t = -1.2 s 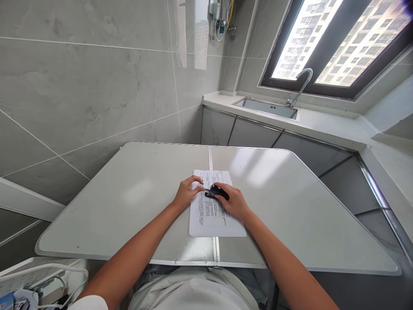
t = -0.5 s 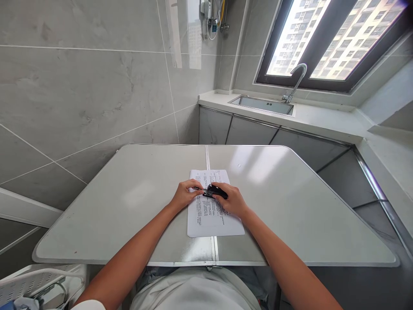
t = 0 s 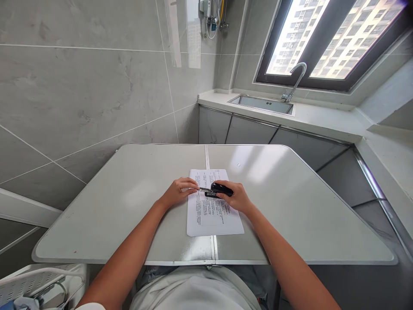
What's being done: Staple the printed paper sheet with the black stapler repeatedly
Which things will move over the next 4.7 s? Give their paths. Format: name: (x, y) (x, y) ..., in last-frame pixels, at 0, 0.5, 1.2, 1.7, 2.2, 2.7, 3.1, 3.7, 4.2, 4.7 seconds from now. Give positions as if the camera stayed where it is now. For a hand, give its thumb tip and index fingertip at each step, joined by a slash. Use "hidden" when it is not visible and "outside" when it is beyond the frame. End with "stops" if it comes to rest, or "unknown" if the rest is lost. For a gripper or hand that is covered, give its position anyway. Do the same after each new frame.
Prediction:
black stapler: (219, 190) (214, 201) (245, 179) (236, 185) (237, 185) (233, 184) (231, 182) (229, 182) stops
printed paper sheet: (213, 205) (213, 205) (208, 193) (209, 197) (207, 199) (214, 221) (211, 224) (205, 223) stops
left hand: (198, 192)/(200, 191) (207, 201)/(202, 196) (226, 218)/(221, 190) (224, 226)/(223, 197) (219, 220)/(221, 199) (222, 221)/(226, 202) (215, 216)/(228, 209) (217, 218)/(228, 208) stops
right hand: (218, 194)/(214, 184) (212, 204)/(207, 194) (243, 180)/(242, 172) (233, 188)/(228, 180) (235, 187)/(229, 180) (232, 186)/(226, 179) (229, 182)/(223, 175) (228, 182)/(222, 175) (226, 183)/(221, 178) (226, 183)/(220, 181)

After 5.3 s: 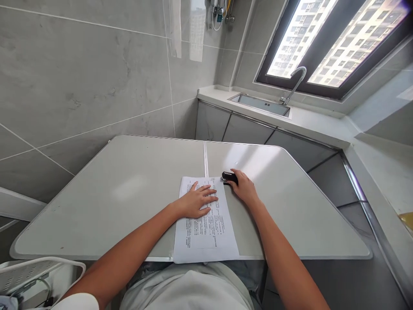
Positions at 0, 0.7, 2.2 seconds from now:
black stapler: (229, 178) (196, 199) (248, 195)
left hand: (209, 210)/(220, 202) (181, 171)/(184, 172) (189, 178)/(190, 180)
right hand: (230, 180)/(229, 172) (198, 203)/(201, 202) (263, 173)/(263, 177)

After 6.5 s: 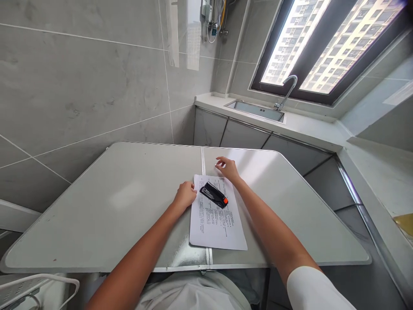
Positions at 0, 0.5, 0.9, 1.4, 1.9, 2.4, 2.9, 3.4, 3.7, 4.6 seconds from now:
black stapler: (214, 195) (165, 194) (163, 192) (161, 193) (163, 194) (164, 194) (170, 194) (170, 195) (169, 195) (196, 190)
printed paper sheet: (216, 211) (163, 213) (161, 212) (161, 212) (161, 212) (161, 212) (168, 213) (170, 213) (169, 215) (201, 207)
left hand: (195, 193)/(196, 192) (144, 195)/(144, 196) (142, 193)/(138, 196) (151, 172)/(150, 177) (148, 173)/(148, 181) (148, 173)/(147, 181) (154, 175)/(154, 179) (160, 179)/(163, 176) (162, 177)/(162, 177) (180, 186)/(183, 183)
right hand: (217, 166)/(215, 160) (170, 167)/(168, 160) (174, 165)/(170, 161) (169, 195)/(173, 188) (165, 205)/(169, 199) (165, 206)/(170, 203) (184, 186)/(185, 176) (184, 186)/(186, 184) (187, 190)/(184, 190) (214, 185)/(213, 185)

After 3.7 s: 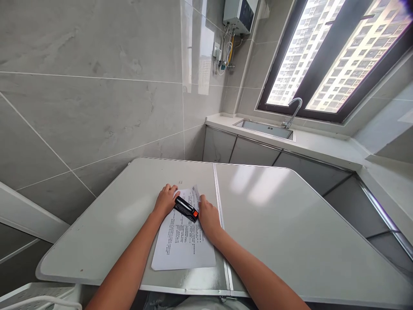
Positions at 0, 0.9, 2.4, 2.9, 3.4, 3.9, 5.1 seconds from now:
black stapler: (186, 209) (212, 206) (220, 202) (221, 202) (221, 203) (221, 203) (220, 198)
printed paper sheet: (185, 230) (217, 223) (227, 223) stops
left hand: (178, 191)/(178, 191) (196, 200)/(198, 198) (210, 208)/(212, 201) (210, 209)/(211, 202) (211, 211)/(211, 203) (211, 211)/(210, 203) (206, 195)/(208, 192)
right hand: (202, 205)/(200, 205) (229, 201)/(228, 201) (223, 205)/(219, 194) (238, 198)/(236, 205) (237, 196)/(243, 205) (236, 196)/(243, 206) (226, 204)/(219, 204)

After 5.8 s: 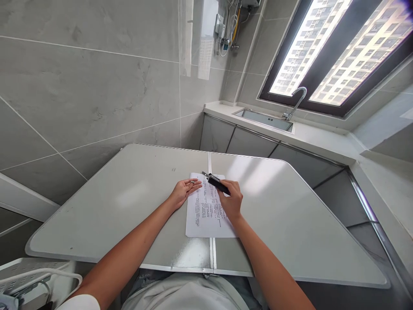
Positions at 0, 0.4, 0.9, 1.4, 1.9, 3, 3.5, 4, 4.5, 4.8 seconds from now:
black stapler: (217, 183) (217, 186) (212, 192) (211, 194) (211, 193) (207, 190) (213, 196) stops
small strip of staples: hidden hidden hidden hidden hidden (205, 196) (241, 184) (240, 174) stops
left hand: (195, 182)/(198, 180) (193, 178)/(195, 179) (195, 179)/(199, 184) (198, 185)/(200, 192) (199, 187)/(200, 195) (200, 194)/(194, 206) (179, 177)/(179, 170) (177, 178)/(182, 179) (181, 177)/(183, 176) (183, 180)/(188, 176)
right hand: (221, 187)/(219, 184) (216, 188)/(220, 184) (212, 195)/(215, 192) (212, 198)/(217, 194) (209, 198)/(212, 187) (208, 199)/(202, 198) (242, 183)/(242, 184) (242, 173)/(242, 174) (242, 172)/(241, 173) (236, 177)/(234, 177)

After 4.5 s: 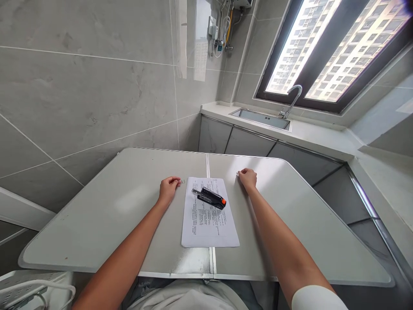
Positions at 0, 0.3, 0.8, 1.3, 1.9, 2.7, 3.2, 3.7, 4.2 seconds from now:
left hand: (179, 180)/(181, 179) (181, 183)/(186, 178) (184, 183)/(187, 183) (195, 186)/(196, 183) (201, 197)/(198, 191) (200, 196)/(198, 192) (200, 194)/(200, 191) (196, 196)/(198, 195) (203, 197)/(201, 193)
right hand: (241, 173)/(240, 174) (234, 178)/(233, 178) (220, 184)/(218, 186) (211, 192)/(209, 186) (208, 197)/(206, 190) (209, 196)/(209, 190) (211, 196)/(211, 189) stops

